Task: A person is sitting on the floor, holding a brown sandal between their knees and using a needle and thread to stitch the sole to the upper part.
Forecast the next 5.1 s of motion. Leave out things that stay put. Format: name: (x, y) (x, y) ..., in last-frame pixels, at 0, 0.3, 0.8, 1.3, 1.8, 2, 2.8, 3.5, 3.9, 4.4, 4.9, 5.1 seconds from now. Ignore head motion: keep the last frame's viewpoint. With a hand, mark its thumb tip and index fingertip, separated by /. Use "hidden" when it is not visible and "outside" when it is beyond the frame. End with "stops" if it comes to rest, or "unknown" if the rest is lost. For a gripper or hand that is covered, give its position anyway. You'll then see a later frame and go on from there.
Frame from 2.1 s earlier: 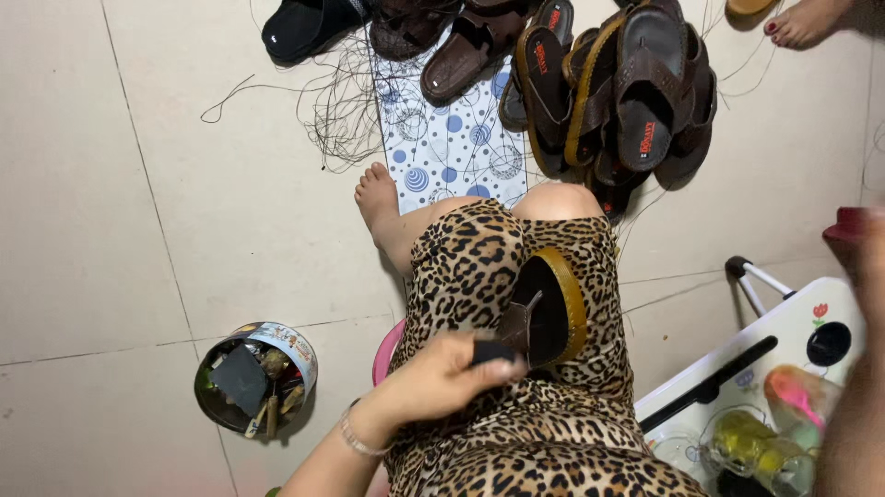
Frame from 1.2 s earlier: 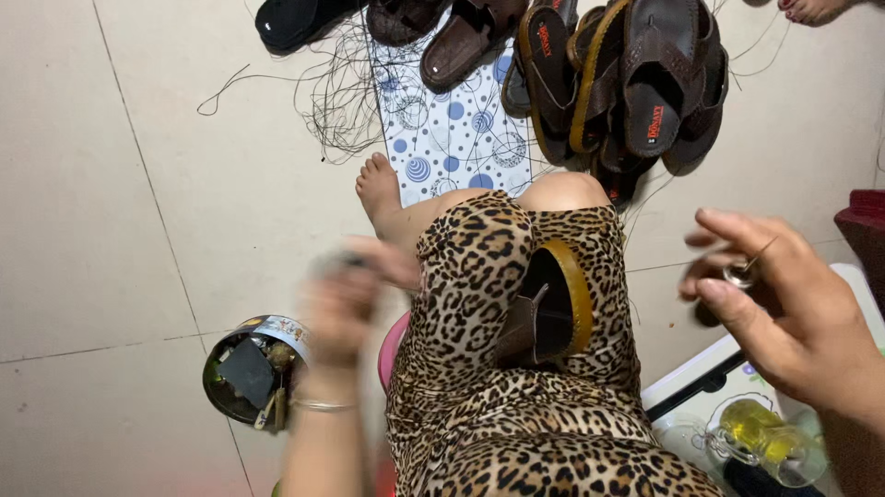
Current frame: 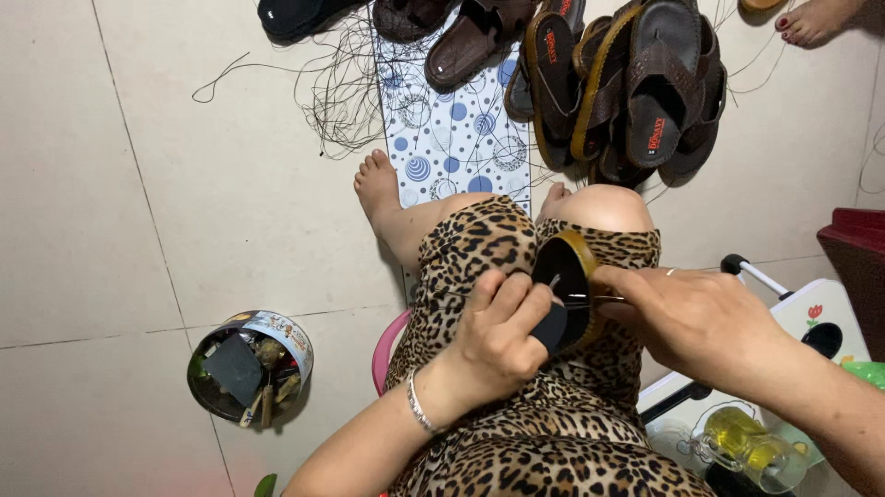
brown sandal with tan sole: (567, 287) (567, 295) (574, 298) (573, 317) (573, 317) (573, 317) (567, 269) (575, 297) (571, 288) (579, 290) (563, 311) (563, 311)
stitching awl needle: (603, 298) (594, 307) (671, 330) (722, 310) (764, 238) outside (724, 323) (657, 308) (591, 306) (643, 313) (778, 401) (683, 338)
dark stitching thread: (573, 302) (567, 307) (612, 310) (646, 327) (691, 249) (777, 238) hidden hidden hidden hidden (641, 328) (615, 331)
left hand: (546, 306)/(534, 326) (553, 312)/(553, 280) (567, 309)/(572, 294) (547, 300)/(552, 289) (511, 316)/(525, 302) (519, 376)/(474, 389) (580, 340)/(555, 319) (594, 332)/(539, 303) (573, 322)/(552, 282) (580, 320)/(566, 307) (534, 285)/(544, 262) (560, 304)/(555, 274)
right hand: (614, 315)/(596, 276) (605, 321)/(596, 287) (652, 321)/(645, 349) (690, 327)/(673, 340) (735, 221)/(739, 216) outside (677, 324)/(652, 303) (673, 335)/(606, 298) (601, 316)/(602, 284) (684, 335)/(624, 295) (774, 378)/(780, 400) (645, 337)/(629, 322)

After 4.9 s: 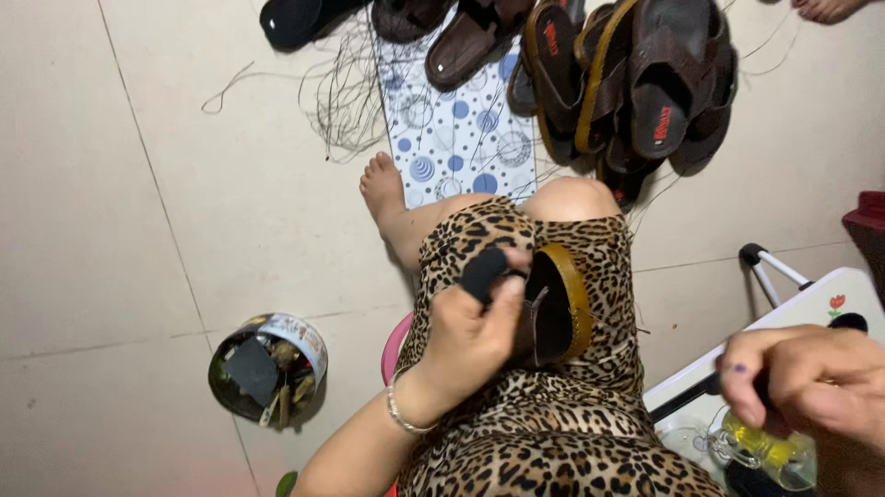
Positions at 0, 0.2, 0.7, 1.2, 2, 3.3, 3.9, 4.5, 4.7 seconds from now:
stitching awl needle: (769, 400) (679, 337) (688, 323) (676, 294) (659, 252) (585, 298) (615, 319) (653, 345) (651, 340)
dark stitching thread: (629, 329) (607, 332) (611, 329) (657, 265) (536, 296) hidden hidden (603, 335) (584, 342)
left hand: (523, 288)/(533, 265) (549, 307)/(543, 278) (509, 280)/(522, 263) (533, 335)/(531, 332) (372, 206)/(409, 207) (585, 330)/(551, 263) (550, 325)/(557, 305) (525, 308)/(531, 288) (560, 347)/(572, 322)
right hand: (762, 378)/(773, 400) (641, 337)/(625, 323) (645, 327)/(639, 345) (713, 262)/(708, 240) (640, 250)/(640, 293) (615, 325)/(602, 299) (682, 335)/(632, 295) (636, 354)/(614, 358) (616, 330)/(610, 310)

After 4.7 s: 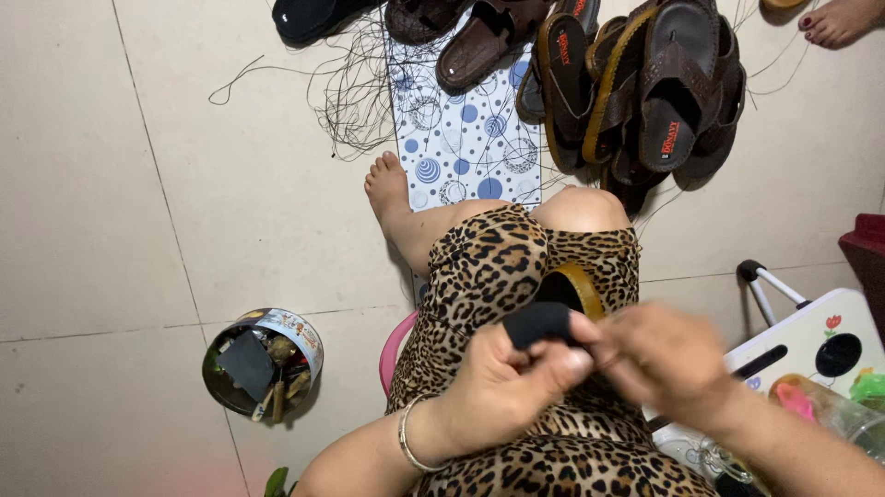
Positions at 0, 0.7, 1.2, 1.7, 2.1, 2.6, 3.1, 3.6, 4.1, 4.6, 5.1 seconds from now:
brown sandal with tan sole: (570, 293) (570, 293) (570, 293) (640, 310) (589, 304) (590, 316) (594, 307) (599, 294) (600, 294) (610, 310) (595, 309)
stitching awl needle: (662, 353) (657, 336) (728, 361) (750, 326) (686, 350) (680, 329) (690, 335) (625, 311) (632, 320) (712, 357) hidden
dark stitching thread: (595, 351) (544, 315) (495, 328) (449, 339) (376, 317) (601, 342) (592, 327) (616, 313) (633, 330) (649, 346) (729, 290)
left hand: (574, 356)/(587, 332) (397, 223)/(439, 242) (548, 333)/(553, 314) (338, 348)/(371, 361) (337, 317)/(332, 324) (605, 310)/(636, 270) (612, 294)/(621, 267) (608, 347)/(577, 339) (609, 328)/(614, 293) (597, 308)/(608, 285) (555, 352)/(543, 346)
right hand: (624, 339)/(620, 319) (635, 328)/(624, 354) (659, 360)/(647, 327) (696, 316)/(755, 241) (641, 337)/(688, 270) (674, 358)/(641, 322) (714, 359)/(645, 310) (649, 332)/(642, 302) (690, 353)/(650, 307) (681, 359)/(688, 392) (775, 250)/(804, 264)

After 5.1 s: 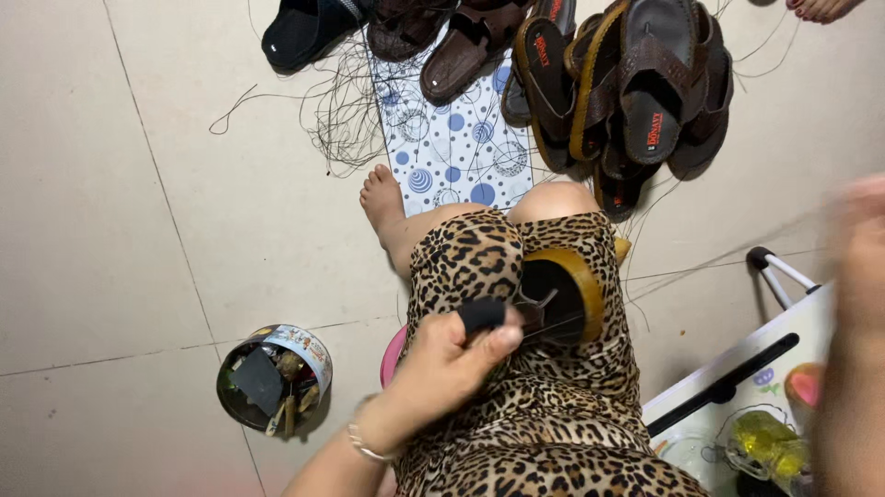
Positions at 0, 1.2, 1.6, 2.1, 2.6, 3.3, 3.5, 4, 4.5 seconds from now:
stitching awl needle: hidden hidden (651, 315) (673, 314) (669, 311) (595, 299) (582, 305) (593, 312) (572, 309)
dark stitching thread: (691, 273) (339, 281) (549, 318) (564, 313) (568, 314) (558, 312) (555, 312) (553, 310) (564, 311)
left hand: (517, 345)/(507, 340) (283, 251)/(295, 277) (563, 336)/(529, 252) (589, 339)/(538, 306) (592, 339)/(529, 319) (585, 329)/(559, 271) (532, 327)/(532, 338) (538, 311)/(537, 290) (554, 322)/(560, 297)
right hand: (747, 230)/(774, 242) (680, 332)/(645, 279) (660, 337)/(600, 303) (712, 354)/(624, 308) (690, 341)/(614, 304) (616, 318)/(603, 288) (621, 319)/(598, 281) (609, 321)/(594, 292) (612, 321)/(591, 296)

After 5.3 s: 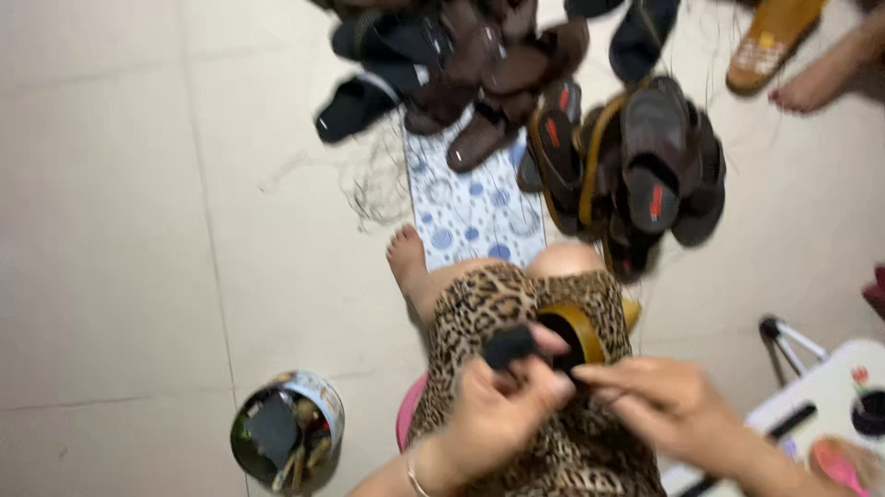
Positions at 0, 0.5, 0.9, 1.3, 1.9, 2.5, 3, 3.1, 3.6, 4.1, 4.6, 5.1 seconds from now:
brown sandal with tan sole: (570, 340) (570, 340) (570, 340) (570, 340) (568, 334) (561, 329) (564, 336) (560, 338) (533, 319) stops
stitching awl needle: (597, 388) (732, 313) (664, 322) (691, 330) (660, 346) (607, 344) (673, 357) (728, 361) (617, 375) (639, 334) (661, 296) (675, 335)
dark stitching thread: hidden hidden (547, 343) (552, 343) (558, 342) (593, 346) (619, 350) (640, 350) (576, 362) (625, 337) (548, 336) (382, 308)
left hand: (557, 367)/(554, 342) (534, 376)/(555, 363) (401, 277)/(417, 305) (518, 343)/(533, 319) (578, 365)/(541, 312) (577, 365)/(549, 332) (567, 348)/(562, 332) (551, 333)/(550, 299) (545, 362)/(547, 339) (497, 358)/(524, 346) (397, 275)/(422, 290) (348, 286)/(351, 303)
right hand: (610, 394)/(584, 377) (708, 299)/(716, 260) (640, 331)/(634, 371) (667, 352)/(654, 310) (667, 370)/(609, 340) (613, 360)/(600, 323) (736, 392)/(654, 340) (742, 385)/(698, 326) (621, 393)/(593, 366) (732, 284)/(728, 262) (640, 296)/(647, 336) (676, 356)/(639, 299)

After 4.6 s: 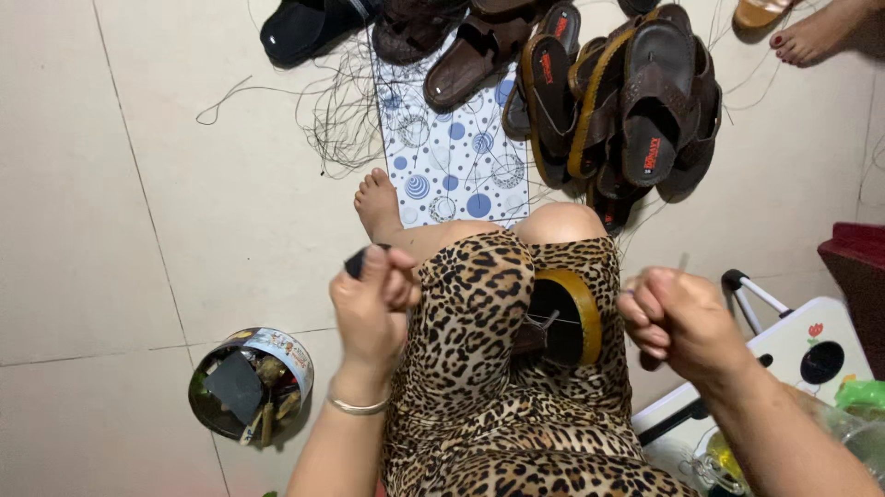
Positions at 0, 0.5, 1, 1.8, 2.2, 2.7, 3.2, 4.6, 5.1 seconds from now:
stitching awl needle: (680, 276) (694, 321) (671, 316) (607, 321) (627, 320) (651, 318) (591, 315) hidden (686, 280)
dark stitching thread: (556, 320) (357, 274) (566, 324) (575, 325) (566, 327) (578, 344) (563, 323) (628, 326) (549, 316)
left hand: (380, 246)/(410, 264) (315, 249)/(320, 268) (593, 360)/(548, 295) (556, 352)/(565, 341) (545, 310)/(548, 266) (578, 351)/(572, 294) (569, 327)/(548, 260) (523, 379)/(508, 394) (353, 242)/(387, 265)
right hand: (658, 275)/(658, 317) (690, 343)/(658, 280) (687, 342)/(622, 311) (632, 334)/(607, 302) (741, 379)/(762, 265) (670, 347)/(618, 312) (628, 330)/(616, 312) (859, 201)/(849, 179) (645, 286)/(648, 334)

